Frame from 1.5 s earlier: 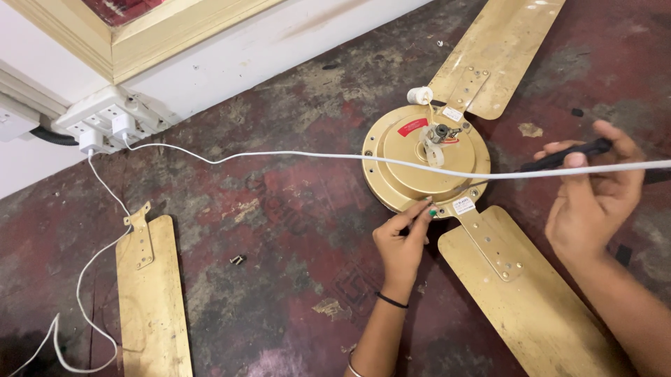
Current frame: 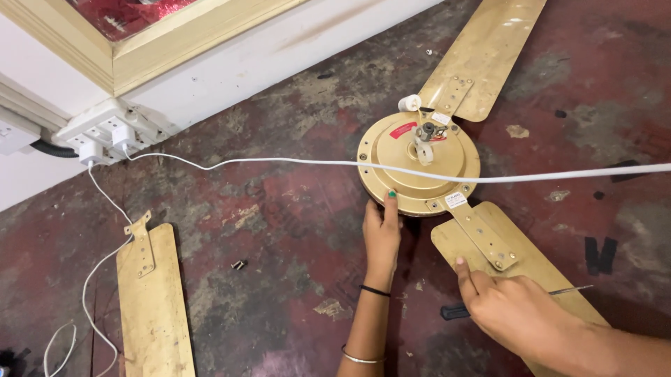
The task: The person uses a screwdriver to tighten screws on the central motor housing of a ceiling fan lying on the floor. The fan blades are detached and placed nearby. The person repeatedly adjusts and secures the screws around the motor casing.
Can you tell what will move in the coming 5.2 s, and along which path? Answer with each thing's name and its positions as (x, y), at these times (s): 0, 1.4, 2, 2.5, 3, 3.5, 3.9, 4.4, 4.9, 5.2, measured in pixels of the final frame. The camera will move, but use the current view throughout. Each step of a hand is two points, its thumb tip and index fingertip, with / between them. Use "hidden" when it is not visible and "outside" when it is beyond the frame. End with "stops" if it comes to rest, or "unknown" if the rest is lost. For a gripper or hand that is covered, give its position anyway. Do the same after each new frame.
black-handled screwdriver: (503, 303) (503, 308) (499, 305) (472, 250) (480, 253) (478, 244) (453, 214) (455, 226) stops
small metal screw: hidden hidden (454, 229) (449, 225) (466, 225) (443, 213) (427, 204) (424, 203) (426, 204) (429, 206)
left hand: (391, 194)/(393, 195) (395, 205)/(380, 206) (415, 195)/(464, 188) (418, 194)/(465, 184) (378, 195)/(365, 198) (432, 212)/(414, 202) stops
right hand: (494, 303)/(458, 259) (483, 300)/(454, 262) (461, 316)/(461, 286) (470, 259)/(457, 227) (475, 246)/(471, 229) (464, 240)/(458, 223) (447, 210)/(436, 192) (453, 223)/(429, 203) stops

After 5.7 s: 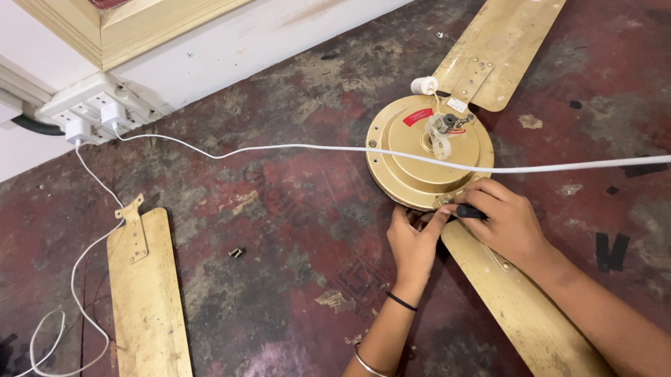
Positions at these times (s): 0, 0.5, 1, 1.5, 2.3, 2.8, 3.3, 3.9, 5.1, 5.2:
black-handled screwdriver: (471, 214) (481, 218) (478, 215) (476, 219) stops
right hand: (461, 214)/(459, 196) (465, 210)/(454, 188) (461, 210)/(452, 194) (481, 217)/(448, 196) (471, 219)/(446, 201) (460, 210)/(451, 196) (478, 216)/(451, 195) (477, 219)/(450, 200) (478, 220)/(446, 196) (470, 216)/(448, 192)

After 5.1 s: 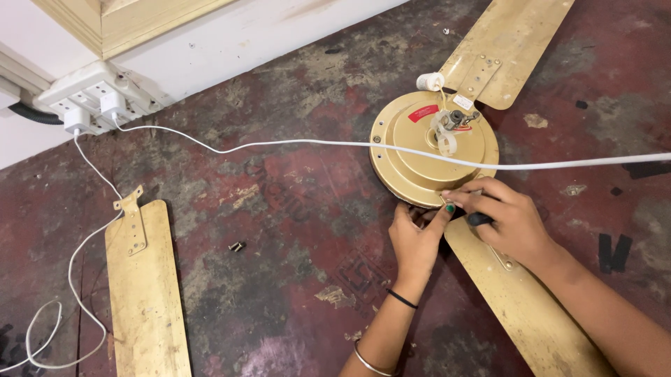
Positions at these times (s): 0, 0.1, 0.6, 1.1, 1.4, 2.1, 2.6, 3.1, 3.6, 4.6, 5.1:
black-handled screwdriver: (479, 221) (480, 217) (485, 218) (485, 222) (487, 225) (479, 222) (480, 224) (487, 224) (489, 225) (522, 229) (531, 220)
left hand: (446, 205)/(428, 199) (447, 205)/(428, 200) (447, 205)/(428, 199) (446, 205)/(428, 200) (446, 205)/(428, 199) (442, 206)/(407, 202) (440, 208)/(435, 194) (448, 208)/(446, 193) (447, 205)/(446, 198) (446, 205)/(442, 194) (447, 207)/(447, 192)
right hand: (478, 217)/(447, 192) (471, 213)/(450, 188) (461, 207)/(454, 189) (458, 211)/(451, 191) (461, 212)/(451, 196) (471, 214)/(452, 191) (469, 213)/(454, 195) (471, 215)/(459, 199) (467, 209)/(461, 193) (510, 217)/(504, 210) (508, 212)/(596, 192)

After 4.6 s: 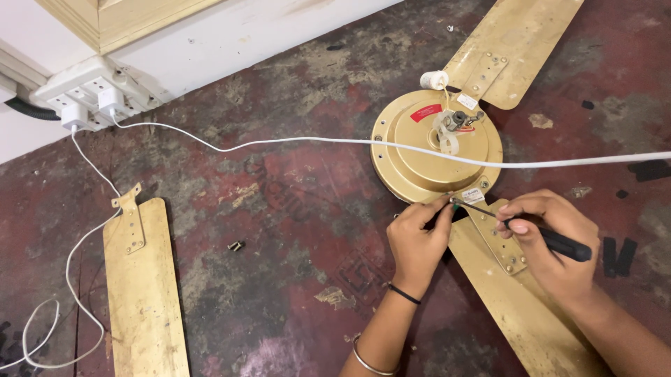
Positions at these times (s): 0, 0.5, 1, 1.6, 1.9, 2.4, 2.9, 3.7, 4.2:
black-handled screwdriver: (526, 230) (536, 221) (504, 183) (512, 192) (513, 183) (521, 187) (518, 186) (517, 187) (521, 192)
left hand: (449, 205)/(445, 194) (450, 207)/(450, 192) (453, 208)/(453, 192) (453, 210)/(452, 196) (454, 207)/(453, 193) (463, 211)/(452, 193) (466, 210)/(459, 197) (455, 209)/(452, 193) (454, 209)/(450, 192)
right hand: (514, 218)/(508, 211) (512, 213)/(603, 193) (499, 187)/(542, 126) (535, 205)/(522, 175) (513, 189)/(535, 165) (498, 187)/(560, 197) (492, 195)/(532, 182) (537, 200)/(531, 170) (553, 201)/(542, 184)

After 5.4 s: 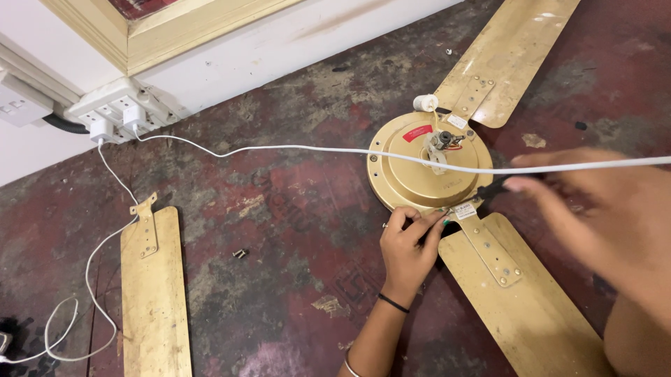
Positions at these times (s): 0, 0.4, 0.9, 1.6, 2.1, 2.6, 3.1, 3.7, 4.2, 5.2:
black-handled screwdriver: (497, 187) (587, 157) (554, 193) (512, 239) (507, 238) (460, 184) (457, 189) (468, 190) (481, 192) (472, 195)
right hand: (522, 184)/(529, 169) (569, 123)/(557, 115) (459, 218)/(453, 204) (453, 221)/(451, 210) (448, 215)/(448, 209) (448, 212)/(447, 205) (450, 218)/(449, 207) (488, 206)/(462, 190) (486, 183)/(482, 167) (487, 194)/(461, 174)

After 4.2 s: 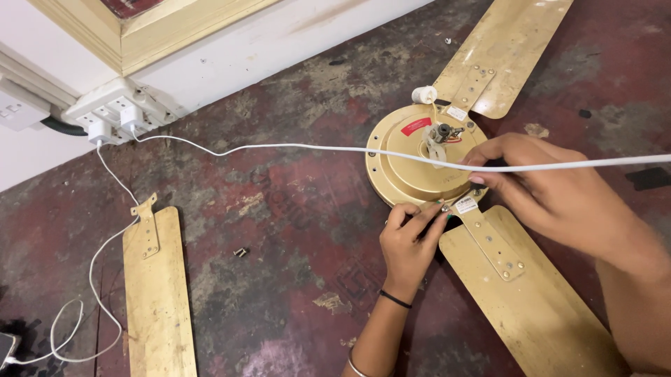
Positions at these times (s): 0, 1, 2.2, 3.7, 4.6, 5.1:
black-handled screwdriver: (477, 184) (468, 187) (467, 187) (467, 198) (513, 179) (481, 190)
right hand: (482, 175)/(478, 158) (484, 186)/(457, 166) (479, 184)/(449, 160) (486, 211)/(453, 181) (503, 192)/(493, 154) (441, 211)/(450, 194)

